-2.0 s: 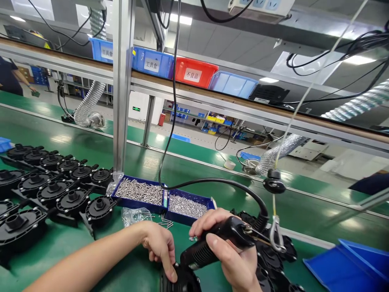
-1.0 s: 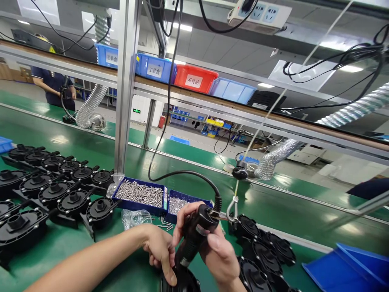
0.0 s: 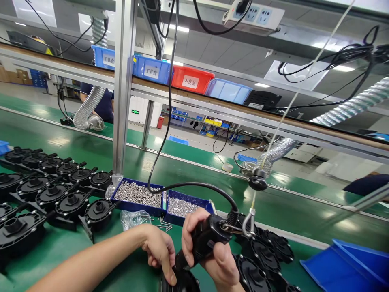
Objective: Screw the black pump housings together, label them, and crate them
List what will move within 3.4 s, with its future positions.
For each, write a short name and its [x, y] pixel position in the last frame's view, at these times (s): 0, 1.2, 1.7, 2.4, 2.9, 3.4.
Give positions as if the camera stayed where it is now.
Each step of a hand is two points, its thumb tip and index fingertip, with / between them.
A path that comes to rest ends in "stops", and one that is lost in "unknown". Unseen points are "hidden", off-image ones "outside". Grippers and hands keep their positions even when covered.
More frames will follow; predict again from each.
black electric screwdriver: [204, 240] [207, 239] [204, 237] [204, 240] [211, 240] [227, 250]
black pump housing: [181, 283] [181, 285] [178, 278] [178, 274] [180, 272] [180, 279]
left hand: outside/[168, 271] outside/[167, 270] outside/[169, 275] [171, 288]/[163, 272] [161, 231]/[169, 224] [173, 258]/[170, 256]
right hand: [221, 250]/[192, 230] [194, 249]/[191, 234] [191, 247]/[192, 240] [191, 270]/[185, 238] [195, 257]/[195, 240] [207, 257]/[209, 242]

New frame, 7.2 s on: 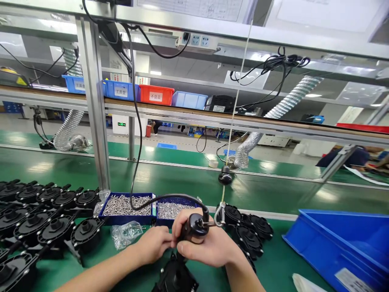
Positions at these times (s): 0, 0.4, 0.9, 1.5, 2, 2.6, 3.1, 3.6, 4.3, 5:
black electric screwdriver: [192, 233] [194, 231] [193, 230] [193, 232] [190, 228] [180, 232] [181, 230] [182, 230] [180, 233] [198, 223]
black pump housing: [176, 277] [175, 275] [176, 274] [174, 274] [179, 273] [179, 277] [179, 276] [179, 277] [178, 277] [185, 276]
left hand: [174, 249]/[175, 250] [178, 246]/[182, 237] [165, 263]/[163, 266] [166, 274]/[160, 270] outside/[164, 272] outside/[163, 278] outside/[163, 279] outside/[163, 278] outside/[162, 283] outside/[164, 282]
right hand: [183, 249]/[179, 242] [185, 245]/[180, 239] [179, 241]/[178, 233] [186, 262]/[182, 229] [176, 228]/[180, 227] [167, 226]/[170, 227] [168, 223]/[172, 224] [166, 225]/[170, 227] [162, 252]/[169, 234] [181, 213]/[188, 209]

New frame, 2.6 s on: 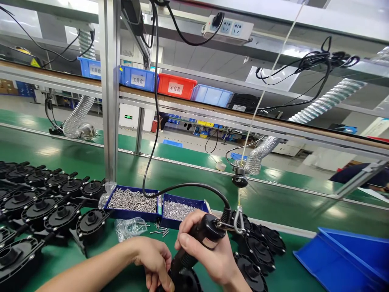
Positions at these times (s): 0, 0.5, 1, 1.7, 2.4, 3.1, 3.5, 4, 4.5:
black electric screwdriver: [198, 242] [196, 241] [196, 243] [221, 253] hidden [239, 227] [230, 222] [288, 249] [291, 249]
black pump housing: [184, 282] [184, 282] [183, 282] [184, 283] [191, 283] [184, 272] [183, 273] hidden hidden
left hand: outside/[167, 280] outside/[167, 281] outside/[166, 280] outside/[166, 286] outside/[168, 286] [187, 240]/[182, 250] [189, 245]/[179, 254] unknown
right hand: [183, 234]/[184, 234] [185, 230]/[187, 231] [182, 232]/[184, 235] [176, 261]/[182, 241] [199, 221]/[205, 217] [206, 210]/[213, 211] [203, 210]/[211, 212] [209, 220]/[218, 207] outside

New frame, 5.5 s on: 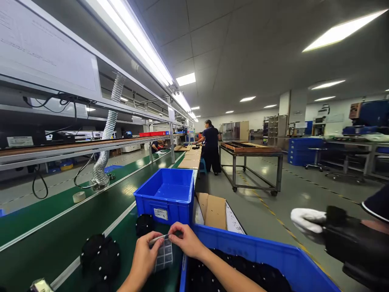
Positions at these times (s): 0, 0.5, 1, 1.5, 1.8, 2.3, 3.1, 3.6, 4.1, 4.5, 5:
white label sheet: [162, 252] [159, 256] [160, 255] [159, 259] [159, 260] [158, 259] [158, 265] [158, 264] [156, 263] [158, 265] [156, 267]
small grey label sticker: hidden hidden [167, 221] [165, 223] [164, 225] [169, 221] [165, 215] [163, 213] hidden hidden hidden
left hand: [164, 236]/[165, 240] [161, 235]/[160, 246] [162, 247]/[157, 231] [154, 239]/[158, 244] [154, 247]/[157, 243] [155, 243]/[157, 241] [158, 246]/[158, 237] [155, 243]/[155, 244] [155, 239]/[153, 246] [158, 242]/[155, 249] [151, 255]/[147, 231]
right hand: [168, 236]/[169, 237] [166, 233]/[165, 236] [166, 243]/[166, 221] [164, 241]/[168, 224] [163, 239]/[167, 225] [167, 237]/[170, 223] [165, 242]/[168, 218] [166, 240]/[166, 215] [165, 243]/[157, 231] [166, 238]/[160, 222] [150, 261]/[145, 245]

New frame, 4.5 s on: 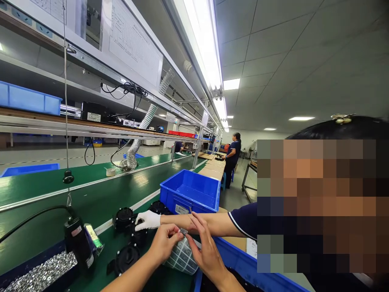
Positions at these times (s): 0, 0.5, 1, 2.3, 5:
black pump housing: hidden hidden outside outside [214, 249]
black pump housing: [126, 260] [126, 260] [126, 260] [126, 260] [123, 277]
white label sheet: [183, 253] [178, 254] [175, 274] stops
small grey label sticker: hidden hidden [152, 268] outside hidden
small grey label sticker: hidden hidden [150, 236] outside hidden
small grey label sticker: hidden hidden [163, 219] outside hidden
left hand: [184, 234]/[179, 239] [175, 242]/[172, 221] outside outside [124, 270]/[130, 257]
right hand: [193, 233]/[191, 216] [182, 246]/[184, 230] [157, 263]/[162, 236] outside [217, 240]/[222, 227]

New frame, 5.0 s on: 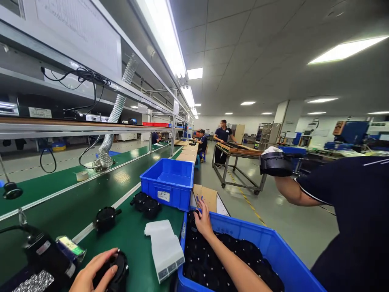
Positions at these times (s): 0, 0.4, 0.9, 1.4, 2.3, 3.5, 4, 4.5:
black pump housing: [114, 272] outside outside outside outside [191, 246] [211, 225] [208, 224]
small grey label sticker: hidden [186, 208] outside outside outside hidden hidden hidden
small grey label sticker: hidden [196, 194] [122, 252] [112, 257] outside hidden hidden hidden
left hand: [113, 265]/[118, 251] [113, 257]/[114, 270] [112, 265]/[117, 275] [111, 265]/[116, 274] [111, 265]/[115, 276] [117, 267]/[118, 265] unknown
right hand: [194, 211]/[198, 200] [188, 211]/[199, 195] outside/[138, 240] outside/[122, 251] outside [180, 257]/[206, 221] [207, 231]/[214, 212] [209, 232]/[212, 211]

